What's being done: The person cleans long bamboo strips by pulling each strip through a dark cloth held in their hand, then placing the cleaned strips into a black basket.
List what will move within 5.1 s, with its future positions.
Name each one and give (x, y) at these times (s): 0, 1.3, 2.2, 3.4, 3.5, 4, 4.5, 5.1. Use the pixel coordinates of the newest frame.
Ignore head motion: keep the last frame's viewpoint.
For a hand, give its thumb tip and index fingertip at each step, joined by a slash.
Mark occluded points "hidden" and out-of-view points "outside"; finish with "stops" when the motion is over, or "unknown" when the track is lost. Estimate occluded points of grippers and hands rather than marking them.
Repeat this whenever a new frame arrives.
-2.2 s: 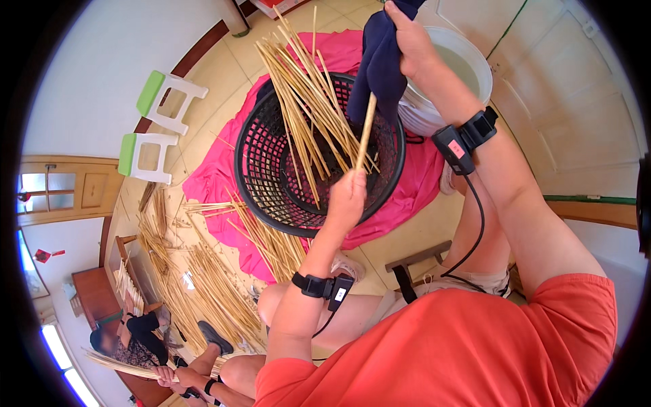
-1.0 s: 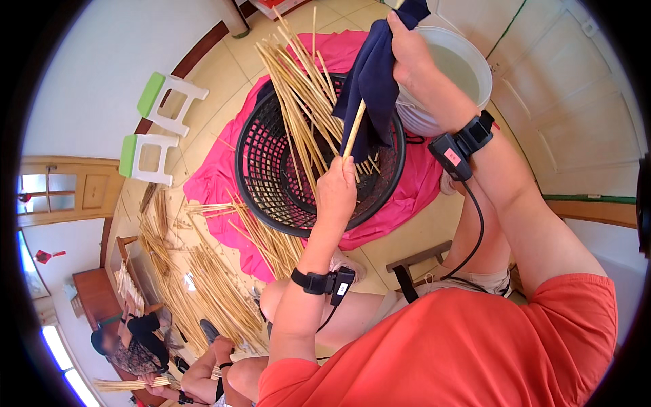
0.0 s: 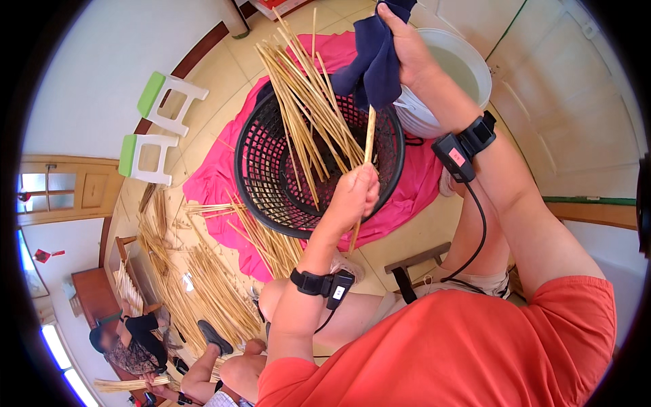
dark navy cloth: (373, 61) (368, 67) (359, 79) (349, 79) (353, 81) (345, 95) (337, 101) (335, 99)
long bamboo strip: (371, 122) (364, 125) (368, 133) (350, 135) (355, 135) (344, 139) (346, 136) (350, 138)
left hand: (367, 164)/(367, 186) (364, 153)/(364, 173) (366, 151)/(365, 181) (355, 142)/(360, 165) (354, 142)/(359, 170) (349, 140)/(351, 158) (348, 139)/(354, 164) (346, 136)/(351, 166)
right hand: (382, 5)/(370, 21) (375, 15)/(364, 29) (365, 15)/(354, 30) (346, 39)/(338, 54) (346, 35)/(339, 51) (338, 49)/(334, 64) (334, 48)/(329, 62) (334, 49)/(326, 66)

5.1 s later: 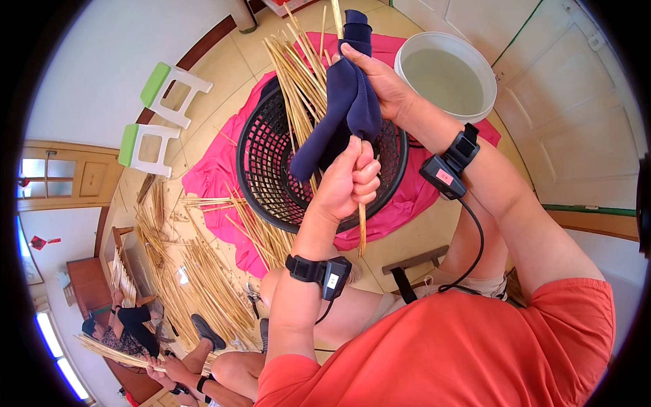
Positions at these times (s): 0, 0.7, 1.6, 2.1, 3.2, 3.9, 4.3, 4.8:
dark navy cloth: (344, 97) (340, 98) (344, 96) (364, 77) (341, 97) (343, 104) (345, 109) (339, 107)
long bamboo strip: (357, 136) (350, 135) (355, 137) (358, 114) (355, 124) (352, 132) (343, 104) (342, 107)
left hand: (354, 135)/(357, 164) (346, 130)/(352, 160) (349, 124)/(363, 147) (360, 146)/(356, 156) (355, 132)/(360, 155) (350, 133)/(356, 157) (351, 136)/(358, 151) (350, 132)/(354, 151)
right hand: (346, 48)/(337, 64) (340, 54)/(332, 71) (337, 59)/(332, 76) (362, 34)/(354, 50) (346, 51)/(338, 67) (339, 62)/(332, 78) (334, 79)/(330, 91) (334, 73)/(328, 88)

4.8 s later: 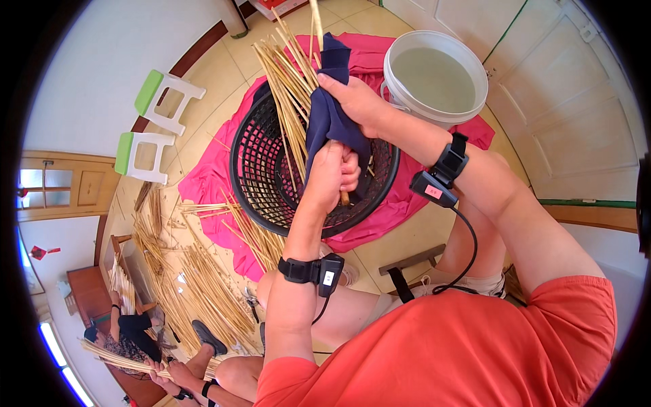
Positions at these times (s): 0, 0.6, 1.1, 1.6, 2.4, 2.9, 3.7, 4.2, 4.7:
dark navy cloth: (328, 112) (331, 109) (332, 108) (341, 97) (331, 104) (333, 102) (328, 106) (332, 104) (323, 110)
long bamboo strip: (331, 112) (331, 116) (332, 110) (344, 124) (334, 102) (333, 98) (322, 95) (327, 88) (316, 86)
left hand: (339, 136)/(344, 155) (333, 135)/(338, 159) (340, 132)/(347, 152) (344, 138)/(356, 150) (336, 137)/(345, 155) (334, 132)/(340, 158) (323, 131)/(332, 158) (332, 136)/(337, 144) (325, 136)/(334, 142)
right hand: (322, 78)/(317, 93) (320, 74)/(314, 91) (322, 82)/(320, 96) (331, 54)/(327, 70) (327, 63)/(321, 77) (327, 66)/(320, 80) (314, 78)/(312, 93) (321, 71)/(318, 81) (313, 84)/(309, 94)

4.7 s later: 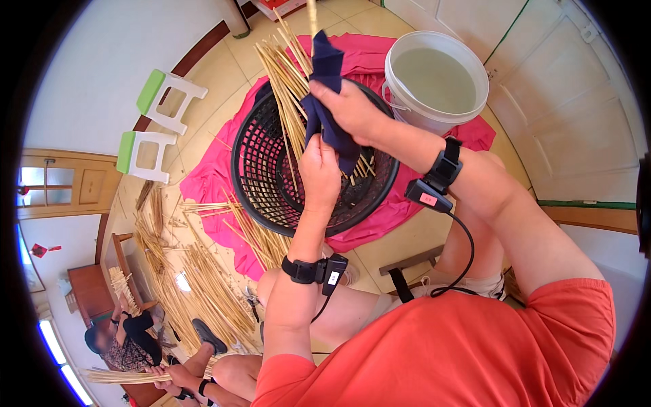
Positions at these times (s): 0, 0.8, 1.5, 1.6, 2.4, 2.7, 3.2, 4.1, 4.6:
dark navy cloth: (323, 110) (317, 165) (337, 167) (349, 153) (373, 73) (357, 75) (333, 118) (326, 171) (340, 121)
long bamboo strip: (316, 86) (237, 108) (185, 150) (213, 131) (360, 103) (361, 104) (331, 131) (235, 151) (250, 132)
left hand: (325, 136)/(335, 142) (260, 121)/(273, 115) (203, 143)/(215, 146) (221, 136)/(235, 140) (351, 152)/(364, 170) (353, 149)/(357, 168) (325, 128)/(338, 156) (206, 148)/(215, 145) (252, 134)/(262, 139)
right hand: (313, 84)/(309, 94) (298, 155)/(301, 161) (323, 156)/(328, 152) (321, 127)/(324, 128) (366, 19)/(358, 28) (365, 24)/(357, 35) (319, 95)/(319, 106) (322, 176)/(326, 170) (329, 89)/(322, 97)

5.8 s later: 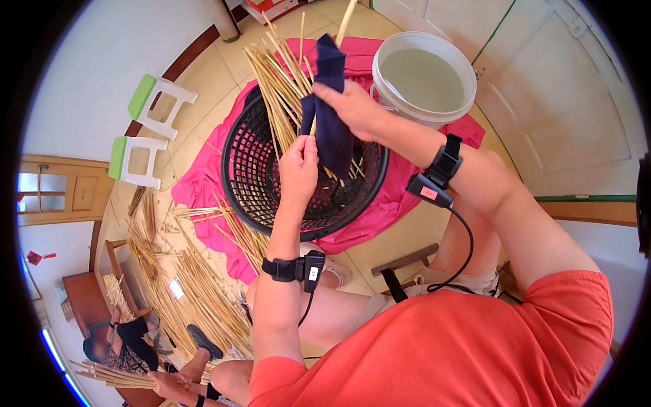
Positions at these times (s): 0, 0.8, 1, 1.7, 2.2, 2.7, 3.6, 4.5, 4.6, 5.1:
dark navy cloth: (330, 114) (339, 127) (345, 124) (343, 124) (345, 110) (363, 107) (354, 109) (358, 109) (353, 110) (346, 106)
long bamboo strip: (316, 117) (182, 185) (186, 221) (227, 235) hidden hidden hidden hidden hidden hidden
long bamboo strip: hidden hidden hidden hidden hidden (280, 140) (280, 140) (280, 147) (277, 154) (278, 169)
left hand: (312, 138)/(318, 147) (196, 205)/(195, 202) (200, 241)/(196, 240) (219, 238)/(214, 237) (275, 172)/(277, 175) (282, 178)/(276, 177) (287, 177)/(277, 176) (295, 177)/(293, 179) (288, 177)/(288, 179) (279, 183)/(286, 184)
right hand: (316, 85)/(311, 94) (329, 101)/(328, 103) (332, 91)/(334, 96) (330, 84)/(330, 91) (334, 75)/(334, 80) (347, 82)/(349, 88) (348, 85)/(351, 90) (351, 82)/(354, 91) (348, 82)/(350, 90) (335, 83)/(331, 90)

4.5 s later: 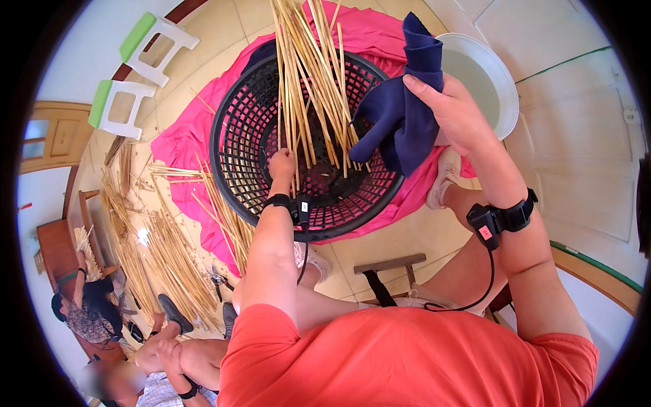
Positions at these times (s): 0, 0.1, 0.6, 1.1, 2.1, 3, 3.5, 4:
dark navy cloth: (405, 110) (398, 110) (394, 104) (377, 114) (411, 51) (426, 61) (420, 43) (424, 47)
long bamboo strip: (280, 117) (274, 123) (276, 149) (319, 170) (349, 97) (340, 106) (359, 112) (351, 111)
left hand: (290, 153)/(287, 155) (282, 151)/(281, 152) (274, 164)/(281, 167) (319, 249)/(328, 253) (299, 156)/(301, 162) (298, 147)/(292, 147) (312, 163)/(313, 178) (311, 155)/(311, 170)
right hand: (409, 75)/(403, 85) (406, 75)/(400, 83) (391, 71)/(379, 77) (369, 66)/(353, 79) outside/(433, 2) (486, 14)/(470, 12) (488, 8)/(470, 5) (463, 8)/(443, 9)

